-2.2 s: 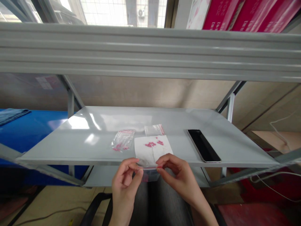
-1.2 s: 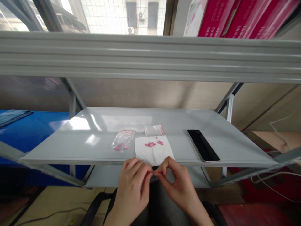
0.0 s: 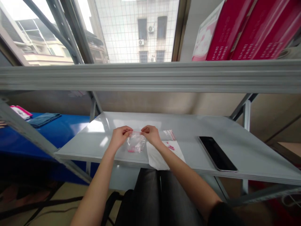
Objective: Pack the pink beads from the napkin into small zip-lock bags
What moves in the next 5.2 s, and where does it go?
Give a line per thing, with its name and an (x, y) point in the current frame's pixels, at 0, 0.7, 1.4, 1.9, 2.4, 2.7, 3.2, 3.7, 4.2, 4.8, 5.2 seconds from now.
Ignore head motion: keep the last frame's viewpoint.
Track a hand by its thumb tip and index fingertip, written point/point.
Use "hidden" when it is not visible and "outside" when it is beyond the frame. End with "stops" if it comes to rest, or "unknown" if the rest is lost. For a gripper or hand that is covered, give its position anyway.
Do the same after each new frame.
small clear zip-lock bag: hidden (164, 134) (162, 128) (174, 146) (176, 166) (171, 173) (167, 179) (166, 186) (164, 179) (161, 169) (155, 147)
left hand: (133, 129)/(133, 132) (164, 137)/(164, 133) (165, 126)/(164, 123) (164, 147)/(165, 148) (159, 174)/(165, 175) (156, 179)/(159, 186) (171, 184)/(164, 198) (165, 186)/(162, 198) (158, 180)/(157, 184) (167, 172)/(168, 160) (162, 148)/(161, 138)
right hand: (139, 131)/(141, 131) (164, 134)/(164, 133) (192, 140)/(187, 138) (189, 144)/(184, 148) (190, 171)/(185, 171) (182, 177)/(181, 180) (163, 189)/(168, 191) (164, 191)/(168, 195) (167, 184)/(172, 185) (168, 167)/(171, 161) (174, 147)/(175, 148)

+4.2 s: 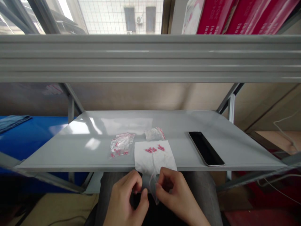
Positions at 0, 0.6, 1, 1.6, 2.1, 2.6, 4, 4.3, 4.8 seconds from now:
small clear zip-lock bag: (151, 185) (148, 175) (140, 150) (148, 155) (147, 153) (148, 153) stops
left hand: (144, 189)/(142, 195) (154, 177)/(156, 164) (148, 151)/(148, 139) (157, 158)/(155, 147) (152, 153)/(151, 143) (154, 154)/(154, 145) (156, 155)/(155, 145) stops
right hand: (155, 190)/(161, 191) (156, 172)/(159, 165) (164, 146)/(164, 147) (163, 151)/(165, 154) (170, 144)/(170, 146) (153, 147)/(150, 147) (168, 143)/(166, 145) (167, 144)/(166, 144) (159, 147)/(157, 148)

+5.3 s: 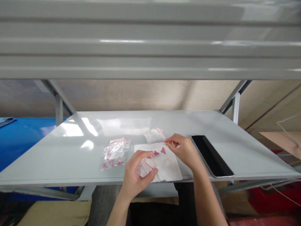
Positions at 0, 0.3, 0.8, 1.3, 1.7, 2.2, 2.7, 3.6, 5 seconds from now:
small clear zip-lock bag: (146, 166) (146, 165) (146, 165) (146, 166) (145, 165) (146, 166) (146, 166) (145, 173) (146, 182)
left hand: (155, 167)/(155, 154) (154, 167)/(154, 154) (154, 167)/(154, 155) (154, 166)/(154, 154) (154, 166)/(154, 154) (154, 166)/(154, 154) (154, 166)/(154, 155) (135, 162)/(136, 165) (142, 177)/(146, 184)
right hand: (166, 143)/(164, 144) (166, 145)/(161, 148) (163, 145)/(162, 148) (160, 149)/(157, 151) (167, 150)/(164, 152) (167, 150)/(164, 152) (155, 161)/(149, 164) (153, 167)/(151, 168) (159, 177)/(157, 183)

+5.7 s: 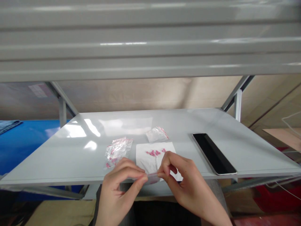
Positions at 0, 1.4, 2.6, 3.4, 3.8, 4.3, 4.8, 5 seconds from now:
small clear zip-lock bag: (151, 179) (139, 184) (120, 149) (117, 151) stops
small clear zip-lock bag: hidden hidden (157, 134) (157, 134) (156, 134) (156, 134) (153, 144) (148, 159)
left hand: (144, 176)/(145, 181) (126, 168)/(130, 170) (108, 144)/(110, 140) (107, 151)/(108, 141) (107, 155)/(110, 142) (106, 152)/(107, 142) (143, 154)/(131, 137) (152, 159)/(137, 139)
right hand: (164, 171)/(168, 178) (148, 168)/(147, 178) (200, 144)/(188, 139) (190, 146)/(181, 145) (166, 133)/(158, 132) (164, 129)/(159, 130) (161, 146)/(163, 137) (157, 161)/(159, 147)

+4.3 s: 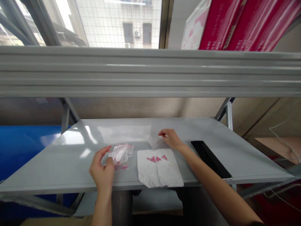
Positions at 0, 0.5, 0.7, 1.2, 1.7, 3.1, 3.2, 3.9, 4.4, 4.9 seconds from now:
small clear zip-lock bag: (156, 141) (154, 149) (150, 164) (149, 170) (149, 174) outside outside outside (161, 207) (159, 205)
left hand: (108, 158)/(110, 148) (146, 159)/(134, 142) (154, 163)/(139, 144) (145, 162)/(133, 146) (144, 166)/(133, 149) outside outside outside/(173, 200) (160, 210)/(165, 191) (166, 207)/(163, 187)
right hand: (164, 136)/(159, 137) (162, 150)/(164, 143) (159, 165)/(160, 152) (160, 172)/(160, 176) (159, 176)/(158, 177) outside outside (174, 224)/(182, 225) (165, 202)/(172, 201) (166, 157)/(166, 159)

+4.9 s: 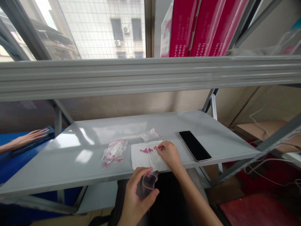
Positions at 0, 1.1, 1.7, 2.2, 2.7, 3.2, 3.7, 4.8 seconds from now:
small clear zip-lock bag: (149, 184) (153, 187) (155, 185) (155, 187) (154, 187) (154, 189) (153, 192) (151, 189)
left hand: (155, 185)/(153, 170) (159, 191)/(157, 172) (161, 188)/(159, 172) (160, 193)/(159, 173) (161, 189)/(159, 174) (160, 192)/(157, 174) (163, 190)/(160, 178) (145, 183)/(143, 191)
right hand: (158, 148)/(157, 150) (157, 147)/(156, 148) (156, 159)/(156, 162) (158, 146)/(155, 148) (155, 165)/(153, 168) (157, 147)/(154, 149) (155, 180)/(153, 186) (160, 184)/(162, 183)

